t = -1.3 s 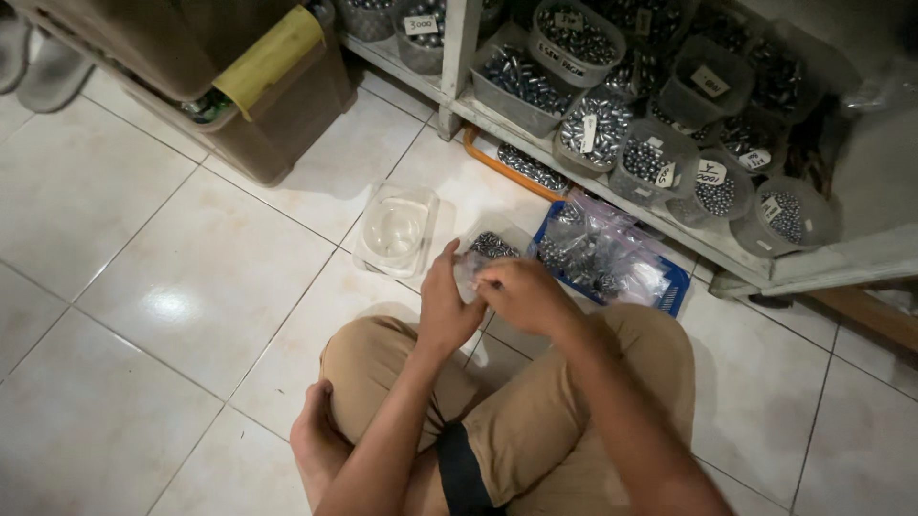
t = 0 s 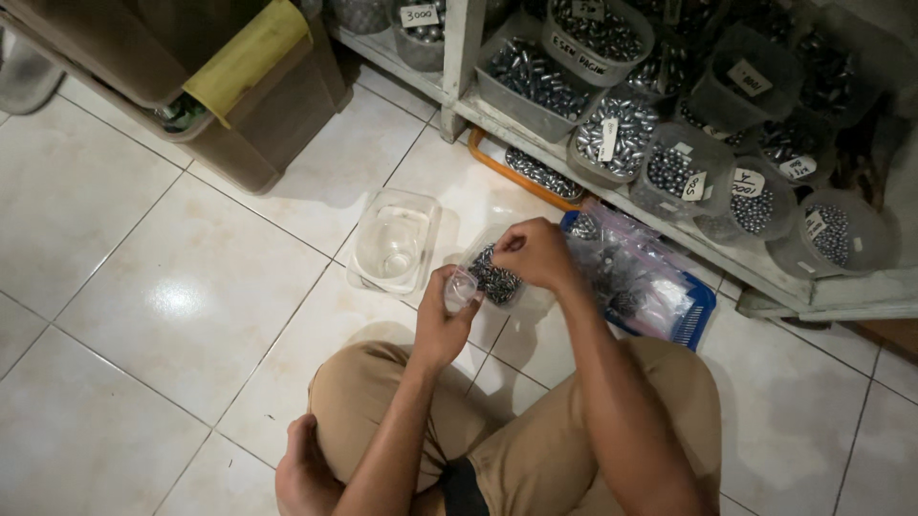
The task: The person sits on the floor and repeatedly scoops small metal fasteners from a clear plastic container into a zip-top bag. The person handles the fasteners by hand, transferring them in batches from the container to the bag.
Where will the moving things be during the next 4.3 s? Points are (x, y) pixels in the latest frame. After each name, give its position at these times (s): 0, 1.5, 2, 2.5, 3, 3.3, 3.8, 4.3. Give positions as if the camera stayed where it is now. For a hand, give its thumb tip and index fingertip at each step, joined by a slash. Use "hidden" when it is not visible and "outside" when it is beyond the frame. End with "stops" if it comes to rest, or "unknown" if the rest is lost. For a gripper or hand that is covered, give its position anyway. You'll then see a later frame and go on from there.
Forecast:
right hand: (491, 263)/(493, 253) (493, 258)/(483, 247) (498, 275)/(495, 278) (475, 271)/(464, 251) (492, 280)/(487, 273) (498, 269)/(488, 261) (496, 257)/(487, 238) (494, 280)/(488, 276)

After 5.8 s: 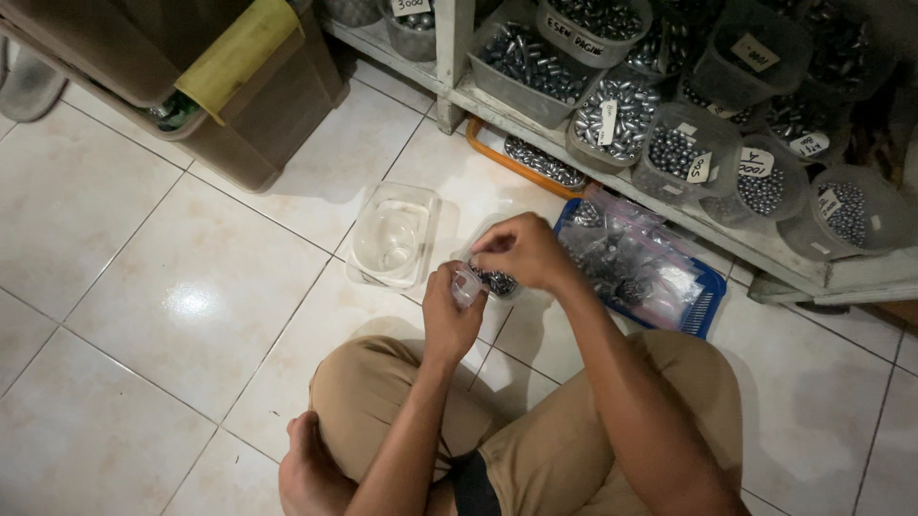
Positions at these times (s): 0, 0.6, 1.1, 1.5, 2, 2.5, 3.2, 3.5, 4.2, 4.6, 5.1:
right hand: (477, 265)/(468, 248) (484, 287)/(473, 259) (487, 261)/(484, 255) (473, 269)/(467, 254) (490, 280)/(483, 269) (494, 252)/(490, 244) (489, 285)/(480, 264) (495, 266)/(490, 270) (496, 234)/(485, 220) (491, 281)/(481, 268) (480, 266)/(471, 251)

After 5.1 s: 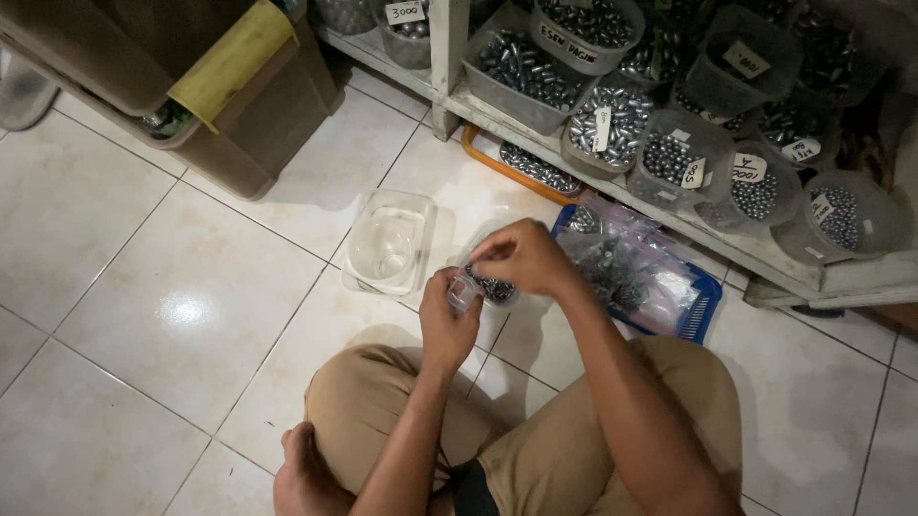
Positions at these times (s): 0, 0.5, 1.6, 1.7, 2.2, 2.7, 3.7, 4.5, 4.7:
right hand: (476, 272)/(467, 258) (481, 289)/(473, 269) (486, 295)/(477, 269) (490, 284)/(485, 274) (476, 278)/(466, 263) (490, 245)/(479, 237) (482, 257)/(479, 245) (474, 269)/(468, 255) (468, 269)/(454, 250)

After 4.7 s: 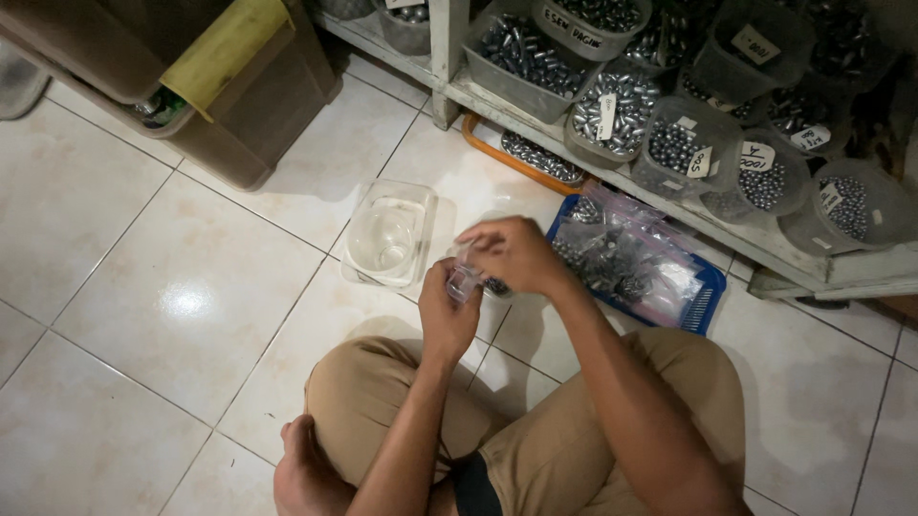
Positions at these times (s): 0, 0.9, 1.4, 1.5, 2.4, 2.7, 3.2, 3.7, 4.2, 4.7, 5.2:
right hand: (469, 259)/(454, 240) (480, 261)/(472, 247) (481, 280)/(470, 257) (484, 281)/(472, 260) (480, 282)/(472, 257) (491, 272)/(483, 270) (471, 268)/(459, 246) (489, 281)/(474, 264) (485, 255)/(480, 244) (490, 269)/(474, 251) (491, 268)/(484, 264)

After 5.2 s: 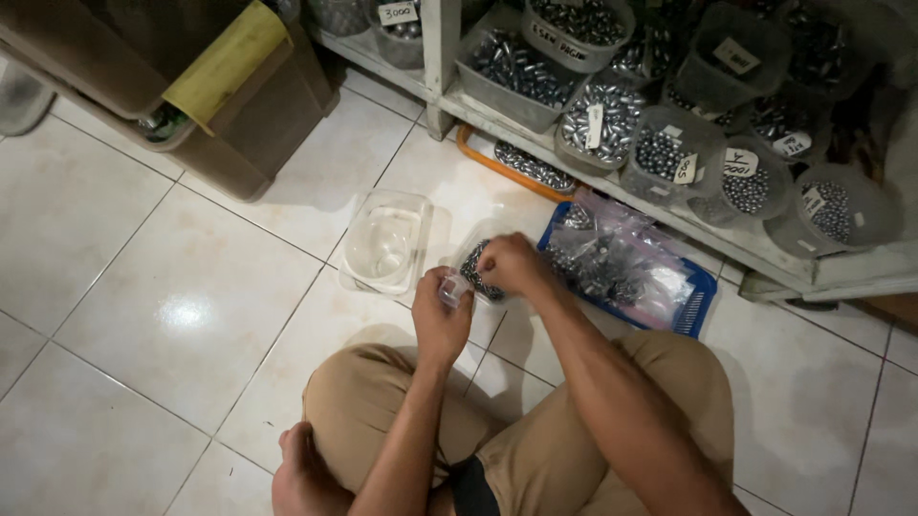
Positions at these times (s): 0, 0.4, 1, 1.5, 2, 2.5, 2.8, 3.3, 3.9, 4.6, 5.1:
right hand: (484, 273)/(477, 269) (460, 271)/(446, 259) (489, 281)/(484, 277) (460, 266)/(452, 248) (488, 288)/(476, 277) (487, 261)/(482, 250) (457, 280)/(443, 267) (487, 291)/(467, 271) (465, 271)/(457, 258) (488, 283)/(477, 277) (471, 277)/(462, 266)

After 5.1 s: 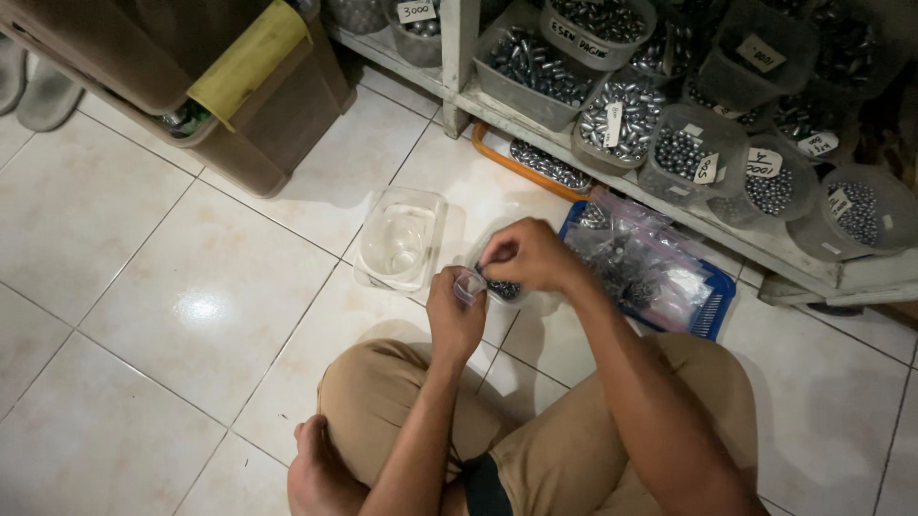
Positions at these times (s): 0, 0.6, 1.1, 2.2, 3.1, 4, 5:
right hand: (486, 274)/(477, 263) (498, 287)/(492, 264) (498, 265)/(493, 261) (489, 259)/(485, 248) (494, 271)/(490, 270) (497, 284)/(484, 277) (482, 258)/(469, 244)

